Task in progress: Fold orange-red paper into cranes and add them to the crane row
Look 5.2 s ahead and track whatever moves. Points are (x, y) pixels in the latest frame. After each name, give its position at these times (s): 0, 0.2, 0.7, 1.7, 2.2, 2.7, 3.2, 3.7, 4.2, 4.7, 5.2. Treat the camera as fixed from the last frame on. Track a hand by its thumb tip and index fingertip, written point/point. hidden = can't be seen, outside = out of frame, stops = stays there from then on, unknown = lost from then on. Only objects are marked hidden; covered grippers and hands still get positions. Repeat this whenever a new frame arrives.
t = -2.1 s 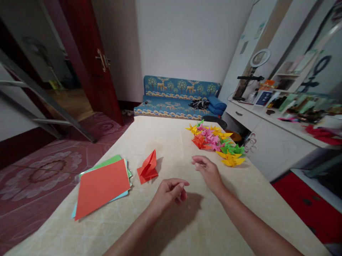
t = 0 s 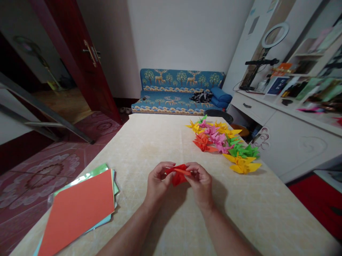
partly folded orange-red origami paper: (178, 174) (179, 174) (179, 176) (179, 178) (177, 179) (179, 183) (178, 181) (178, 183) (177, 180) (177, 177) (178, 176)
left hand: (176, 171)/(174, 168) (176, 172)/(176, 171) (175, 172)/(176, 171) (169, 173)/(173, 176) (172, 172)/(174, 171) (176, 174)/(176, 175) (174, 170)/(175, 175) (181, 175)/(179, 174) (175, 170)/(174, 173) (171, 167)/(171, 170) (170, 171)/(163, 162)
right hand: (185, 172)/(188, 171) (185, 173)/(187, 174) (183, 174)/(184, 173) (181, 177)/(182, 175) (181, 175)/(183, 175) (182, 173)/(182, 174) (183, 172)/(182, 176) (181, 172)/(183, 176) (182, 174)/(183, 173) (182, 172)/(182, 175) (188, 168)/(189, 167)

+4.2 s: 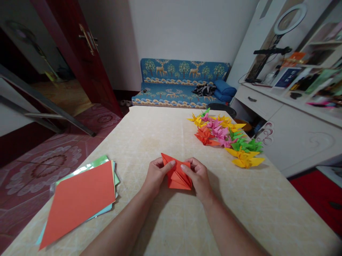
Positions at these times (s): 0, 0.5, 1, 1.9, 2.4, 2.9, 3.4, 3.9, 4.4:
partly folded orange-red origami paper: (177, 173) (178, 170) (179, 169) (183, 169) stops
left hand: (176, 162)/(175, 166) (172, 160)/(172, 162) (171, 164)/(164, 155) (183, 183)/(186, 167) (185, 179)/(186, 162) (184, 179)/(188, 161) (184, 180)/(189, 164) (183, 180)/(191, 167) (185, 181)/(195, 173)
right hand: (183, 166)/(184, 166) (183, 164)/(183, 167) (189, 161)/(190, 160) (187, 184)/(194, 166) (191, 180)/(192, 165) (193, 190)/(185, 173) (191, 196)/(184, 177) (188, 196)/(183, 178) (186, 200)/(184, 180)

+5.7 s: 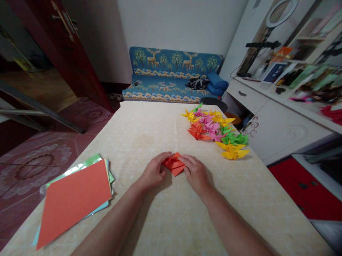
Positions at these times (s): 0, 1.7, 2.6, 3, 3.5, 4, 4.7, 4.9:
partly folded orange-red origami paper: (174, 164) (180, 171) (179, 176) (182, 176) (180, 177) (179, 176) (179, 178) (184, 182)
left hand: (162, 171)/(175, 156) (184, 190)/(189, 171) (170, 204)/(167, 174) (172, 191)/(179, 176) (170, 188)/(176, 176) (172, 187)/(177, 177) (174, 190)/(179, 180) (172, 195)/(180, 190)
right hand: (189, 166)/(178, 158) (166, 185)/(168, 163) (194, 189)/(199, 165) (195, 181)/(190, 167) (197, 177)/(193, 168) (191, 177)/(183, 176) (191, 185)/(184, 185) (200, 187)/(192, 187)

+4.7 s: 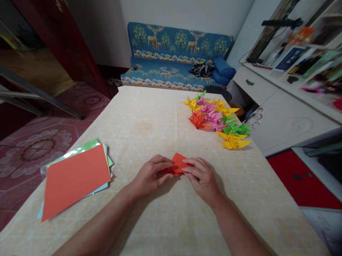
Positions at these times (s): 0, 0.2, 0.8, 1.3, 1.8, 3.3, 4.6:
left hand: (172, 176)/(178, 166) (170, 180)/(178, 176) (172, 180)/(181, 175) (171, 179)/(181, 174) (170, 179)/(181, 175) (176, 172)/(176, 176) (174, 173)/(183, 173)
right hand: (189, 171)/(182, 171) (198, 173)/(190, 174) (194, 169)/(190, 171) (193, 166)/(191, 170) (191, 166)/(190, 169) (192, 167)/(192, 170) (186, 173)/(181, 174)

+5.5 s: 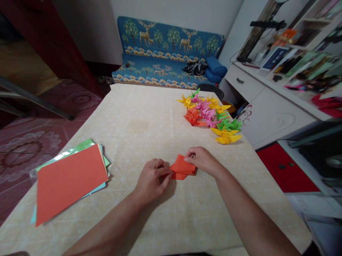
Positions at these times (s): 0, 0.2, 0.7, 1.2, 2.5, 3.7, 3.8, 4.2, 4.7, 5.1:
partly folded orange-red origami paper: (181, 168) (181, 169) (168, 165) (173, 172) (173, 167) stops
left hand: (170, 175)/(175, 175) (166, 166)/(171, 166) (168, 160)/(163, 151) (173, 167)/(173, 159) (171, 178)/(176, 174) (166, 172)/(168, 176) (166, 173)/(168, 176) (165, 174)/(167, 176) stops
right hand: (186, 159)/(186, 161) (188, 162)/(191, 165) (171, 173)/(173, 175) (181, 162)/(187, 150) (184, 170)/(180, 168) (179, 168)/(180, 168) (178, 167)/(180, 168) (176, 168)/(177, 169) (175, 168)/(176, 170) (179, 168)/(177, 169)

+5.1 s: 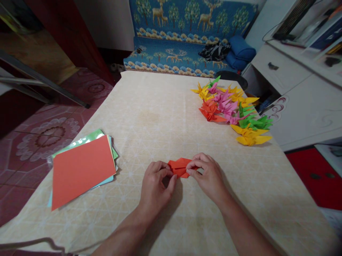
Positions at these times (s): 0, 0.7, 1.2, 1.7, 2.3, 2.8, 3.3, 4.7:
partly folded orange-red origami paper: (181, 168) (175, 169) (174, 169) (173, 169) (172, 170) (171, 170) (172, 169) (179, 169)
left hand: (174, 175)/(175, 178) (168, 175)/(174, 166) (169, 174)/(175, 167) (168, 175)/(176, 167) (167, 175)/(176, 168) (167, 177)/(177, 171) (171, 184)/(178, 172) (169, 183)/(178, 174)
right hand: (190, 168)/(188, 170) (179, 172)/(178, 175) (180, 169)/(178, 173) (178, 169)/(175, 172) (177, 169)/(176, 171) (176, 169)/(176, 172) (176, 169)/(175, 171) (188, 167)/(187, 168)

